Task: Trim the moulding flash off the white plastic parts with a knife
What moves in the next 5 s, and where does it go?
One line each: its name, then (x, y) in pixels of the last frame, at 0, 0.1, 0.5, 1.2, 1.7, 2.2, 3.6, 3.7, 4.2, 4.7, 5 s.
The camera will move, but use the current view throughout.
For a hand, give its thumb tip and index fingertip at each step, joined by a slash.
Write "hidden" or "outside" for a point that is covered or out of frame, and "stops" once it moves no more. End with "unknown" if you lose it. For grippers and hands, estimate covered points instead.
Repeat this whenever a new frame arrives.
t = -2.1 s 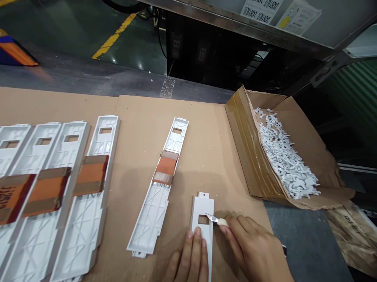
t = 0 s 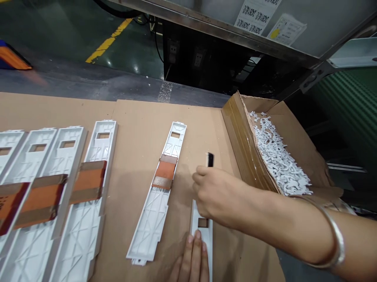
craft knife with cream handle: (209, 171) (225, 176) (223, 214) (222, 224) (222, 224) (221, 225) (313, 250) (269, 244) (213, 242) (208, 241) (208, 240)
right hand: (209, 199)/(217, 210) (216, 195)/(222, 204) (223, 216)/(223, 218) (224, 226)/(223, 226) (225, 226)/(224, 227) (225, 227)/(223, 224) (314, 261)/(297, 236) (271, 254)/(260, 232) (217, 250)/(215, 237) (212, 246)/(217, 248) (211, 245)/(216, 245)

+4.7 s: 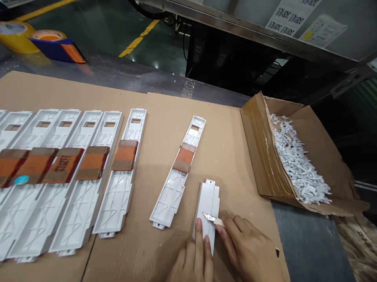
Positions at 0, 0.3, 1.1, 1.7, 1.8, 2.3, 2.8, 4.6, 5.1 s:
craft knife with cream handle: (219, 222) (219, 222) (234, 199) (222, 184) (227, 185) (220, 218) (215, 240) hidden hidden
long white ribbed plastic part with square hole: (204, 233) (204, 232) (205, 230) (205, 230) (205, 230) (204, 233) (205, 233) outside outside
left hand: (201, 258)/(206, 239) (201, 258)/(206, 239) (202, 243)/(206, 239) (200, 243)/(206, 239) (200, 243)/(206, 239) (202, 255)/(206, 239) (206, 266)/(206, 242) unknown
right hand: (223, 226)/(226, 231) (223, 224)/(225, 229) (221, 203)/(226, 207) (218, 191)/(223, 199) (217, 194)/(226, 199) (218, 218)/(209, 207) (214, 228)/(203, 215) unknown

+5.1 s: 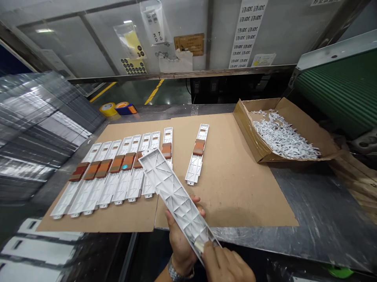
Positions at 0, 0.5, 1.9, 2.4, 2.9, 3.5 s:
craft knife with cream handle: hidden hidden (227, 237) (225, 236) (220, 231) (244, 179)
long white ribbed plastic part with square hole: (178, 205) (186, 208) (200, 259) (197, 258) (194, 253) (174, 191)
left hand: (169, 208)/(195, 198) (176, 199)/(199, 197) (208, 224)/(220, 248) (206, 223)/(217, 245) (203, 221)/(214, 241) (172, 171)/(180, 170)

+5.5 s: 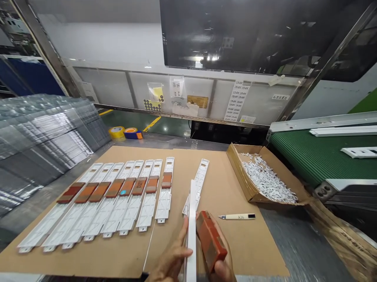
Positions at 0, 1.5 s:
long white ribbed plastic part with square hole: (192, 231) (189, 240)
left hand: (176, 277)/(180, 249) (188, 270)/(192, 247)
right hand: (219, 269)/(203, 212) (189, 236)/(200, 215)

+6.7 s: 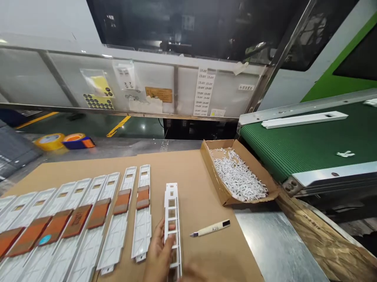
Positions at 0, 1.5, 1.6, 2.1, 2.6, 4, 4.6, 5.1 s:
craft knife with cream handle: (211, 229) (186, 219) (186, 219) (185, 220) (183, 220) (252, 231) (196, 226) (193, 224)
white slotted plastic part: (172, 231) (179, 243) (179, 243) (179, 244) (178, 243) (183, 242) (184, 247) (185, 247)
left hand: (174, 229)/(167, 216) (184, 262)/(185, 250) (183, 260)/(185, 250) (183, 260)/(186, 250) (184, 260)/(185, 248) (177, 278)/(184, 242) (195, 271)/(189, 237) (193, 268)/(189, 242)
right hand: outside/(181, 273) (188, 221)/(192, 228) (188, 221)/(192, 228) (187, 222)/(191, 228) (184, 225)/(182, 218) (246, 237)/(242, 229) (198, 228)/(198, 229) (195, 227)/(198, 231)

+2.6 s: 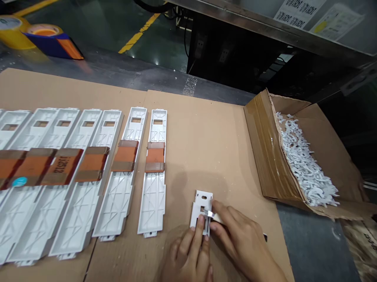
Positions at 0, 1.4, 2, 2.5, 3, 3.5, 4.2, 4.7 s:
craft knife with cream handle: (219, 219) outside (239, 233) (232, 225) (231, 223) (233, 217) (239, 187) (235, 177)
white slotted plastic part: (199, 229) (210, 236) (206, 235) (206, 231) stops
left hand: (209, 259)/(208, 237) (198, 276)/(212, 241) (219, 267)/(217, 229) (215, 259)/(213, 229) (216, 258)/(213, 229) (215, 255)/(213, 230) (212, 250)/(213, 231) (211, 251)/(213, 231)
right hand: (216, 220)/(211, 203) outside/(311, 258) (238, 232)/(231, 223) (233, 228)/(229, 224) (232, 226)/(230, 225) (232, 217)/(234, 221) (229, 196)/(235, 203) (227, 192)/(233, 202)

